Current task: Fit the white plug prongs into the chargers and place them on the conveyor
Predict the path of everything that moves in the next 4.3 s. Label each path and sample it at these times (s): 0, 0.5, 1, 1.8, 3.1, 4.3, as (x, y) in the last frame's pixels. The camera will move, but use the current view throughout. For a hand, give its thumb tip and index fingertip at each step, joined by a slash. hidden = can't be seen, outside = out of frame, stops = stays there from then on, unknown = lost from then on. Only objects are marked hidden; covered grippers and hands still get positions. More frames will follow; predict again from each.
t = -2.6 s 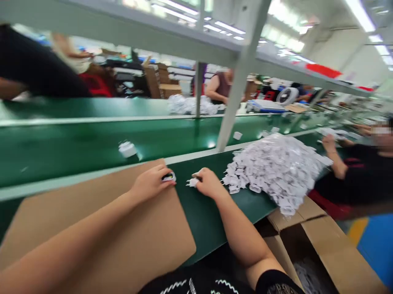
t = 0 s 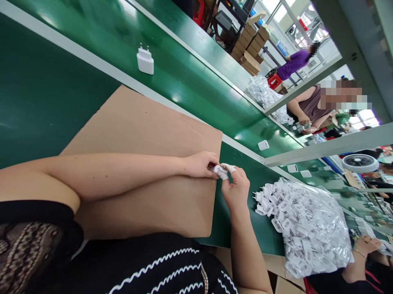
white charger body: (216, 169) (234, 181) (241, 124) (142, 68) stops
white charger body: (263, 145) (263, 145) (263, 145) (251, 138) (217, 167) (216, 166)
white plug prong cap: (222, 171) (243, 188) (245, 121) (156, 72) stops
white plug prong cap: hidden hidden (254, 196) (247, 180) (223, 167) (224, 169)
left hand: (219, 178)/(218, 173) (224, 181)/(219, 173) (226, 124)/(223, 114) (246, 140)/(247, 134) (224, 176)/(219, 171) (221, 174)/(218, 171)
right hand: (226, 172)/(222, 165) (225, 173)/(227, 161) (260, 202)/(256, 190) (256, 186)/(255, 184) (231, 172)/(222, 166) (230, 170)/(223, 165)

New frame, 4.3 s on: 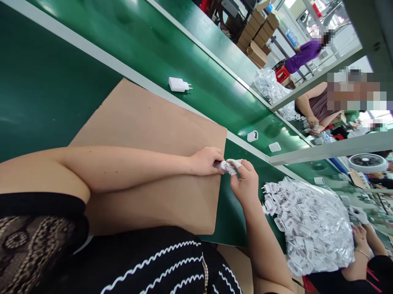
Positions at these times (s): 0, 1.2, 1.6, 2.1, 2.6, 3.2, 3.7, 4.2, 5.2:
white charger body: (220, 165) hidden (153, 64) stops
white charger body: (252, 136) (252, 136) (250, 135) (222, 179) (211, 171) (208, 170) (218, 175) (212, 96) (151, 51)
white charger body: (274, 147) (274, 147) (274, 147) (274, 147) (274, 147) (274, 147) (274, 147) (274, 147) (217, 177)
white plug prong cap: (227, 167) hidden (152, 52) stops
white plug prong cap: hidden (287, 204) (291, 225) (246, 210) (212, 176) (210, 174) (224, 179) (217, 92) (145, 35)
white plug prong cap: hidden hidden hidden hidden hidden hidden hidden (259, 205) (235, 181)
left hand: (225, 172)/(222, 169) (232, 119)/(228, 96) (235, 131)/(240, 125) (220, 182)/(225, 167) (222, 177)/(217, 173) (220, 177)/(216, 173) (221, 174)/(220, 169) (210, 100)/(203, 87) (216, 186)/(224, 168)
right hand: (235, 169)/(227, 164) (265, 187)/(268, 179) (267, 192)/(255, 182) (235, 180)/(234, 177) (229, 171)/(222, 167) (229, 173)/(223, 175) (231, 177)/(239, 161) (257, 206)/(257, 198) (235, 183)/(237, 175)

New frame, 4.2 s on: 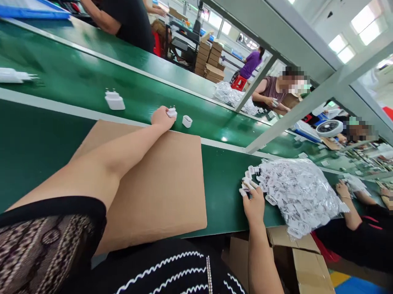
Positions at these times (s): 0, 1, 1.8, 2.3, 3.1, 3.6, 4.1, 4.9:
white charger body: (171, 114) (112, 97) stops
white charger body: (187, 122) (195, 172) (191, 171) (196, 161) (165, 116) stops
white charger body: hidden (237, 137) (237, 137) (237, 137) (237, 137) (227, 139) (190, 172) (180, 169)
white plug prong cap: (173, 109) (104, 89) stops
white plug prong cap: (246, 188) (216, 173) (201, 171) (201, 161) (164, 110) stops
white plug prong cap: hidden hidden hidden hidden (236, 169) (242, 165) (203, 171) (185, 168)
left hand: (177, 117)/(168, 109) (201, 183)/(203, 166) (199, 179)/(193, 175) (200, 166)/(198, 162) (223, 134)/(217, 127) (222, 142)/(224, 131) (197, 181)/(198, 168) (195, 177)/(192, 174)
right hand: (243, 189)/(243, 183) (212, 173)/(214, 167) (203, 172)/(196, 168) (217, 169)/(218, 155) (229, 171)/(226, 161) (236, 166)/(234, 161) (208, 172)/(206, 165) (203, 172)/(192, 166)

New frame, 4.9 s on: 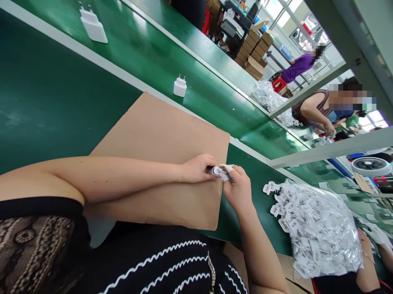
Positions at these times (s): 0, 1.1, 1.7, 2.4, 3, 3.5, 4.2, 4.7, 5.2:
white charger body: (213, 170) (212, 168) (245, 186) (192, 104) (183, 90) stops
white charger body: hidden (283, 157) (283, 157) (283, 157) (283, 157) (268, 152) (231, 174) (219, 167) (214, 166)
white plug prong cap: (219, 171) (219, 173) (199, 156) (192, 117) (185, 84) stops
white plug prong cap: hidden hidden hidden (280, 203) (268, 196) (271, 196) (290, 201) (236, 173) (218, 164)
left hand: (217, 178)/(216, 174) (219, 178)/(215, 175) (222, 176)/(221, 167) unknown
right hand: (228, 177)/(219, 167) (227, 177)/(218, 169) (245, 178)/(256, 164) (261, 199)/(261, 188) (240, 182)/(246, 176) (242, 184)/(246, 177) (252, 186)/(252, 174) (231, 176)/(234, 169) (226, 169)/(221, 163)

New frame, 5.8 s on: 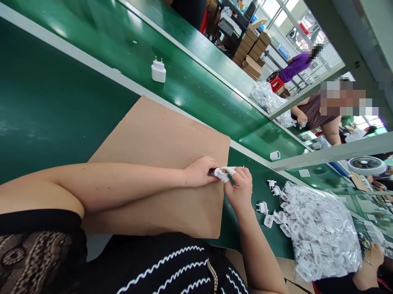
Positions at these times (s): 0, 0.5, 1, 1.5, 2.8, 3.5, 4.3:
white charger body: (215, 172) (215, 172) (216, 172) (220, 155) (189, 101) stops
white charger body: (275, 155) (275, 155) (275, 155) (275, 155) (227, 172) (216, 177) (211, 174)
white plug prong cap: (221, 175) (222, 174) (221, 174) (222, 155) (193, 98) stops
white plug prong cap: hidden hidden hidden (248, 176) (253, 187) (225, 182) (227, 185)
left hand: (220, 180)/(220, 175) (220, 180)/(220, 176) (221, 179)/(219, 175) (225, 161)/(222, 152) (226, 176)/(228, 172) (221, 184)/(218, 181) (223, 186)/(219, 181)
right hand: (226, 175)/(221, 169) (228, 174)/(223, 170) (227, 176)/(222, 170) (243, 171)/(245, 165) (247, 177)/(249, 170) (229, 180)/(223, 172) (226, 181)/(227, 168)

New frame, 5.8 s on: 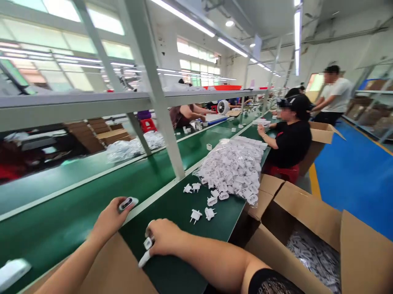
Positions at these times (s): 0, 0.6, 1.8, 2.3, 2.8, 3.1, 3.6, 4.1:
white charger body: (127, 204) (128, 260) (140, 252) (142, 253) (139, 256) (133, 259) outside outside
white plug prong cap: (149, 243) (121, 249) (88, 289) (89, 288) (100, 279) (103, 280) outside outside
white plug prong cap: (195, 216) (195, 216) (195, 216) (195, 216) (195, 216) (195, 216) (186, 221) (157, 227)
left hand: (133, 204)/(128, 202) (115, 273)/(111, 263) (117, 275)/(113, 278) (117, 276)/(112, 278) (117, 276)/(115, 276) (115, 278)/(118, 259) (33, 291)/(26, 288) outside
right hand: (147, 259)/(147, 240) (123, 252)/(126, 244) (113, 266)/(94, 277) (112, 267)/(93, 277) (123, 261)/(102, 275) (117, 270)/(103, 269) (191, 220)/(181, 219) (158, 227)/(153, 227)

